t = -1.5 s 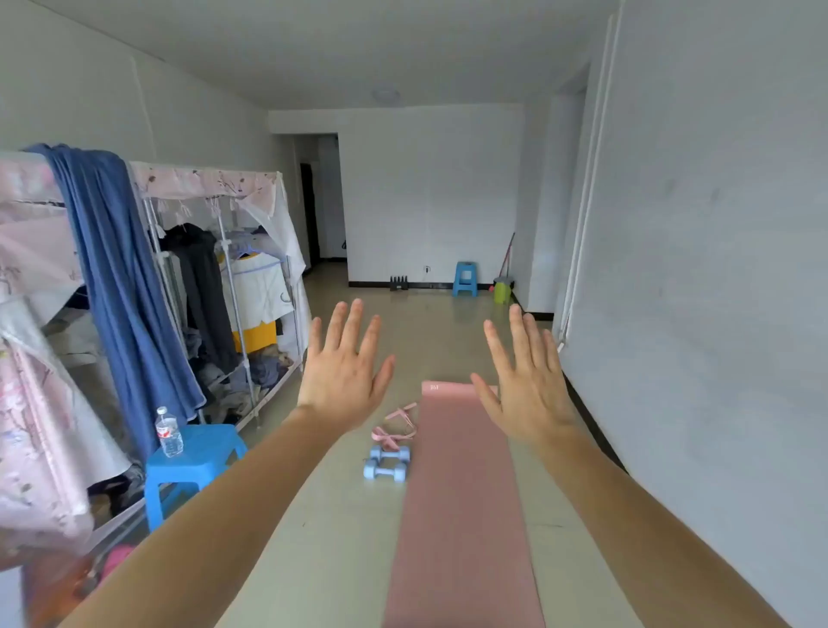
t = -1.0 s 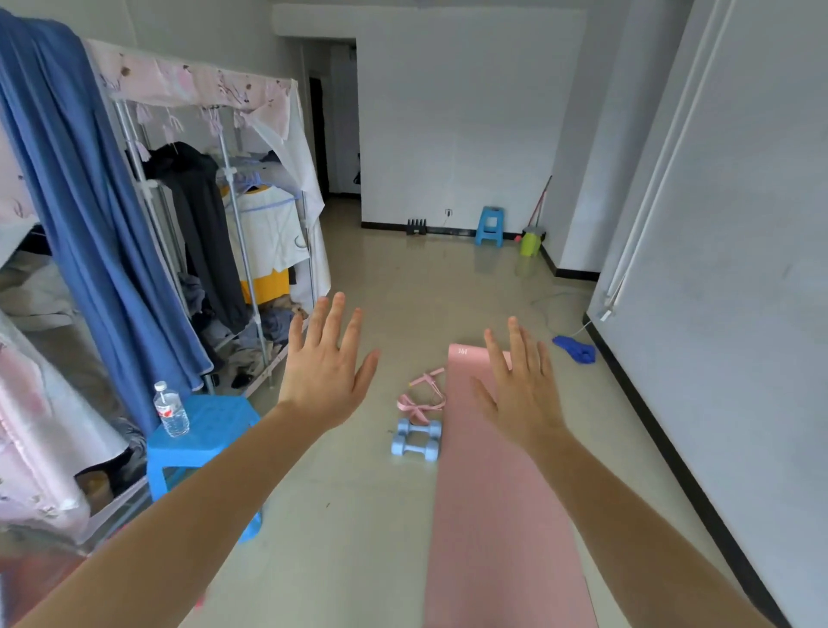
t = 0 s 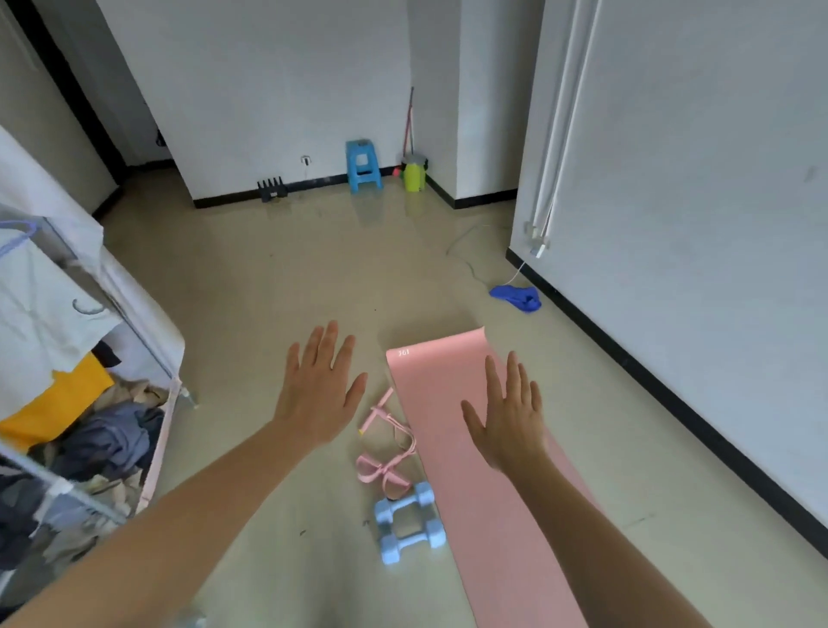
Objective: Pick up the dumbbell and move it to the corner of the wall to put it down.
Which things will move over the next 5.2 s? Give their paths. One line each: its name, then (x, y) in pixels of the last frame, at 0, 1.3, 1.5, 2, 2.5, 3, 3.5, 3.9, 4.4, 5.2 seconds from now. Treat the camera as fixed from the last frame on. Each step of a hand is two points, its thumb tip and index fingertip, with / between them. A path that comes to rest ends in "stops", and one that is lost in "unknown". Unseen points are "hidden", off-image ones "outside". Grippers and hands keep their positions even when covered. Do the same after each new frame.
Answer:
light blue dumbbell: (404, 502) (408, 498) (408, 502) (394, 504) (399, 446) (408, 370) (492, 494) outside hidden hidden
light blue dumbbell: (413, 540) (413, 540) (416, 541) (416, 550) (429, 513) (411, 480) outside hidden hidden hidden
left hand: (361, 375)/(345, 349) (408, 497)/(407, 489) (410, 504)/(410, 488) (397, 506)/(395, 497) (407, 448)/(406, 448) (430, 374)/(422, 374) (528, 532)/(508, 523) outside unknown
right hand: (467, 402)/(494, 363) (414, 527)/(424, 545) (417, 528)/(417, 536) (417, 539)/(416, 541) (434, 492)/(432, 503) (434, 458)/(422, 469) outside unknown

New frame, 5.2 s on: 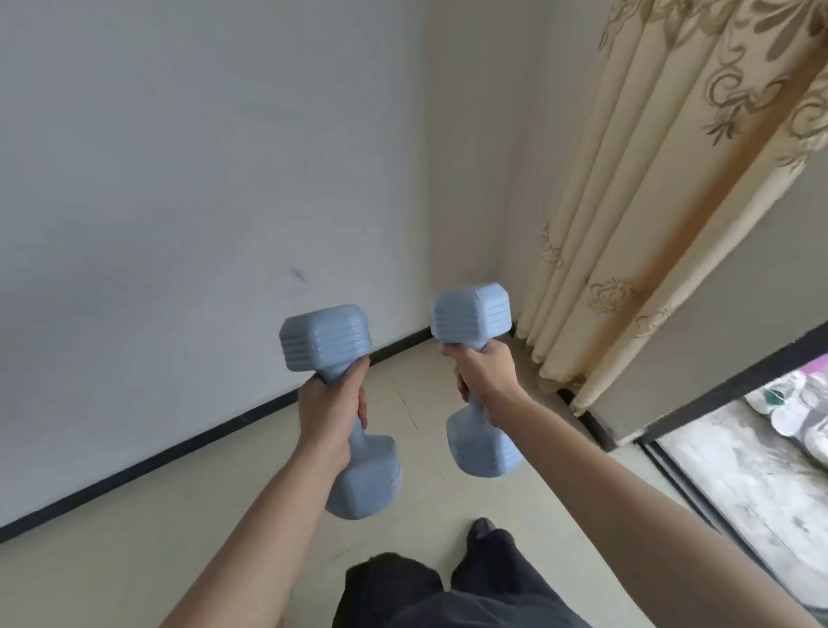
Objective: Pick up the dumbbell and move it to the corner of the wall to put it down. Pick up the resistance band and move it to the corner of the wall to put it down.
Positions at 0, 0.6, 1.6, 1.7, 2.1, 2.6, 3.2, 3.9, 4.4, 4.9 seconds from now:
light blue dumbbell: (344, 410) (367, 360) (397, 383) (398, 380) (401, 372) stops
light blue dumbbell: (479, 379) (435, 329) (430, 364) stops
left hand: (367, 361)/(358, 393) (370, 337)/(368, 337) (403, 381)/(401, 382) (404, 379)/(402, 380) (402, 368)/(400, 368) (380, 349)/(364, 346) (227, 211)/(178, 194) unknown
right hand: (444, 353)/(458, 362) (407, 311)/(414, 318) (423, 365)/(428, 360) (422, 364)/(426, 358) (423, 362)/(419, 361) (404, 326)/(407, 311) (279, 176)/(267, 138) outside unknown

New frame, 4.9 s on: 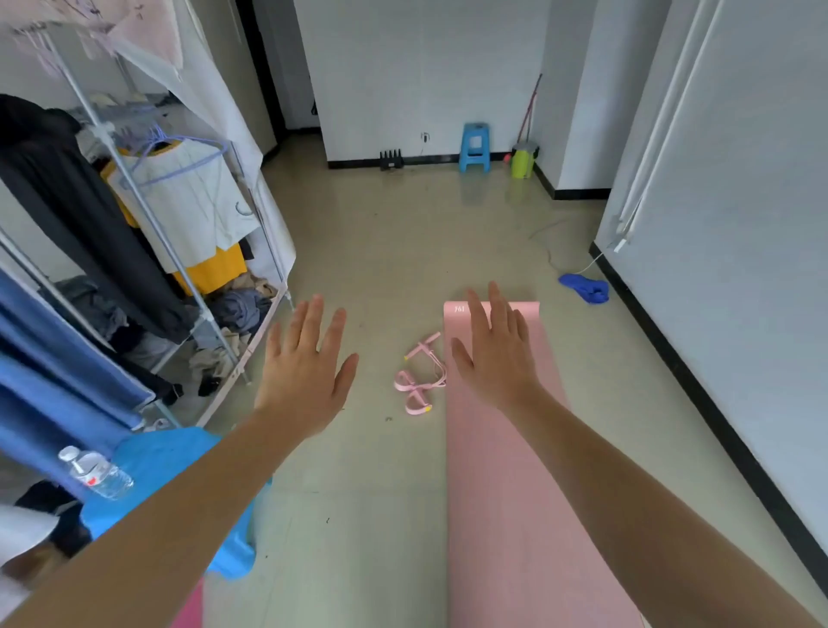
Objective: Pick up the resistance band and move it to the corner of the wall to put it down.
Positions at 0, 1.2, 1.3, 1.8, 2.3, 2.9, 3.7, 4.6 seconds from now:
pink pedal resistance band: (422, 375) (422, 375) (422, 375) (422, 375) (435, 372) (448, 335) (453, 263) (638, 573)
left hand: (350, 356)/(334, 317) (415, 218)/(424, 207) (419, 215)/(429, 204) (433, 288)/(445, 286) (420, 353)/(434, 350) (434, 316)/(437, 314) (476, 230)/(483, 240) (648, 442)/(681, 460)
right hand: (458, 345)/(475, 298) (462, 239)/(481, 233) (461, 238)/(480, 235) (450, 310)/(463, 316) (421, 383)/(432, 391) (438, 356)/(444, 359) (395, 298)/(431, 284) outside

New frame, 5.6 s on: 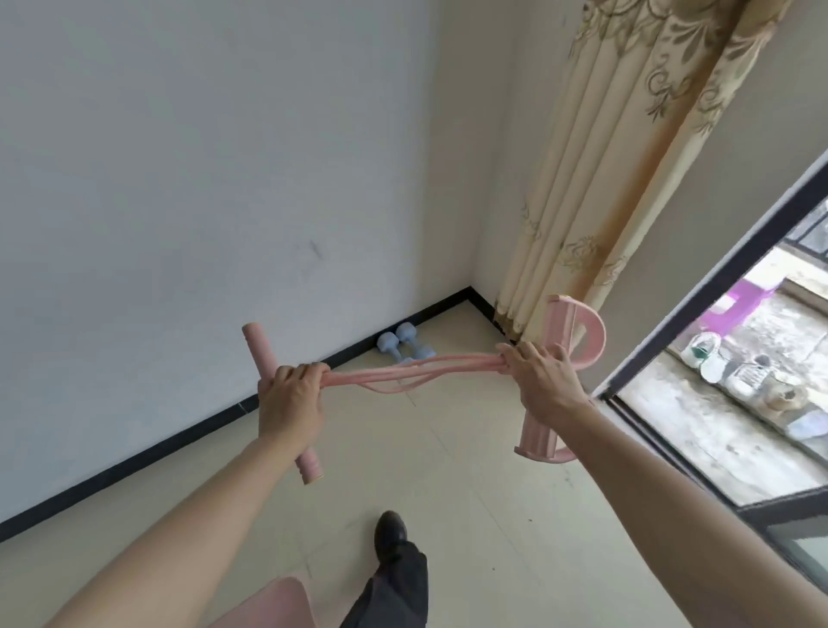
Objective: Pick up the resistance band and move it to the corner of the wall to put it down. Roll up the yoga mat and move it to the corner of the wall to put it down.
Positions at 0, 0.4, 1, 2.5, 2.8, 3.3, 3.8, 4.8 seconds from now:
pink pedal resistance band: (417, 370) (393, 292) (366, 326) (354, 384) stops
left hand: (310, 395)/(323, 376) (313, 312)/(323, 300) (311, 336)/(318, 329) (334, 392)/(337, 391) (335, 380)/(325, 382) (337, 291)/(316, 284) (234, 240)/(172, 223) unknown
right hand: (528, 379)/(504, 349) (479, 289)/(456, 270) (414, 297)/(401, 297) (368, 376)/(356, 369) (376, 359)/(370, 347) (371, 279)/(367, 262) (288, 204)/(273, 170) unknown

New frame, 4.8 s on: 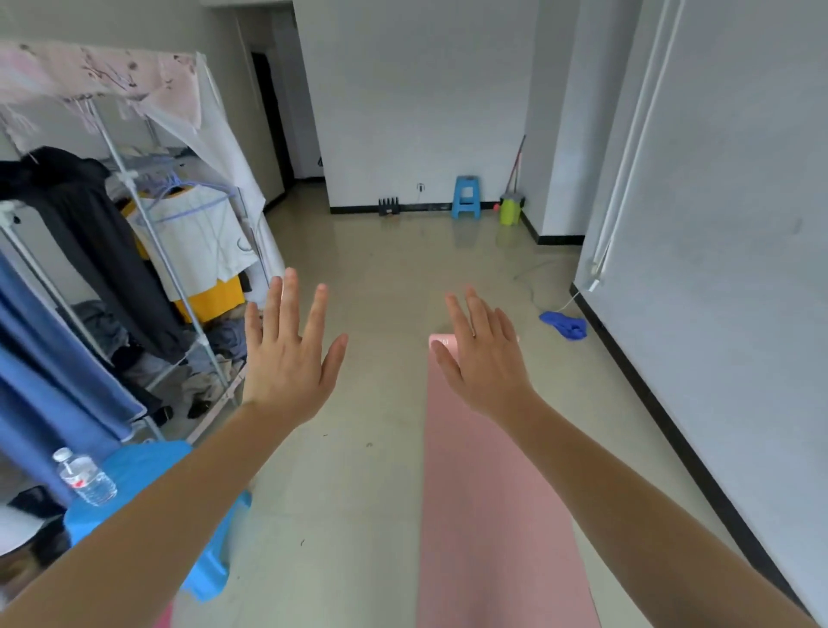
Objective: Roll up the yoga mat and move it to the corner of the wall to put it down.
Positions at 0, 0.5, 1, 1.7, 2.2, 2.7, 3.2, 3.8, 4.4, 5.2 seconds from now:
pink yoga mat: (498, 505) (498, 505) (498, 505) (498, 505) (498, 505) (498, 505) (498, 505) (498, 505) (498, 505) (475, 359)
left hand: (340, 335)/(316, 291) (236, 265)/(225, 239) (303, 223)/(298, 207) (326, 179)/(326, 169) (392, 171)/(396, 166) (438, 160)/(444, 154) (482, 186)/(495, 183) (484, 247)/(492, 256) (478, 325)/(479, 333) (475, 342)/(481, 351)
right hand: (442, 342)/(458, 300) (312, 278)/(320, 247) (357, 237)/(371, 222) (367, 192)/(376, 179) (416, 186)/(428, 177) (454, 174)/(466, 166) (471, 198)/(482, 194) (464, 256)/(466, 260) (465, 325)/(465, 333) (467, 343)/(467, 354)

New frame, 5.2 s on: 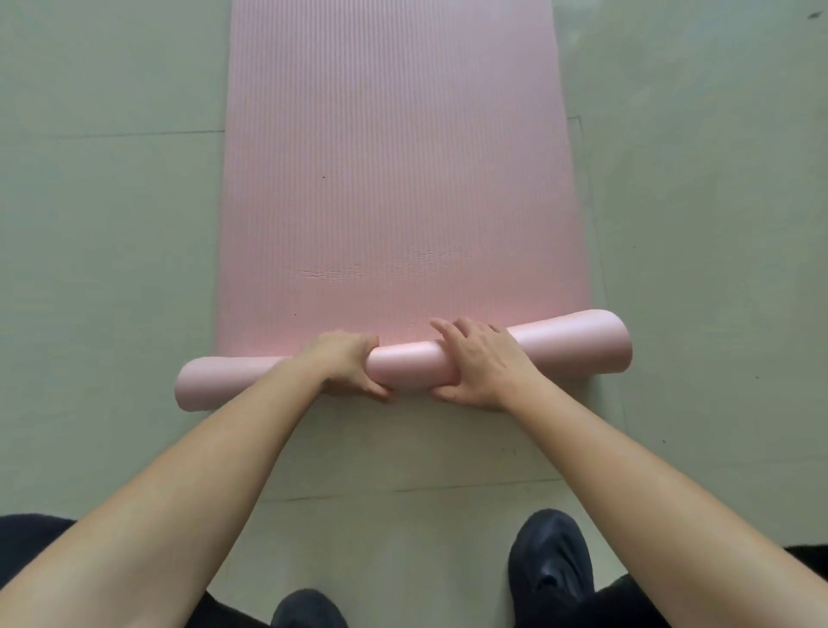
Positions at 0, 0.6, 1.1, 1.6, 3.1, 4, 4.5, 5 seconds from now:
pink yoga mat: (404, 259) (404, 230) (392, 248) (391, 252) (384, 246) (387, 235) (382, 209) (387, 247)
left hand: (394, 399)/(371, 363) (389, 347)/(373, 269) (358, 346)/(359, 309) (380, 340)/(362, 273) (364, 350)/(375, 299) (368, 338)/(371, 286) (361, 341)/(360, 250) (342, 342)/(368, 254)
right hand: (434, 390)/(433, 318) (428, 303)/(448, 264) (435, 357)/(424, 287) (421, 308)/(436, 265) (423, 370)/(405, 283) (444, 353)/(443, 259) (427, 285)/(453, 234) (446, 340)/(445, 252)

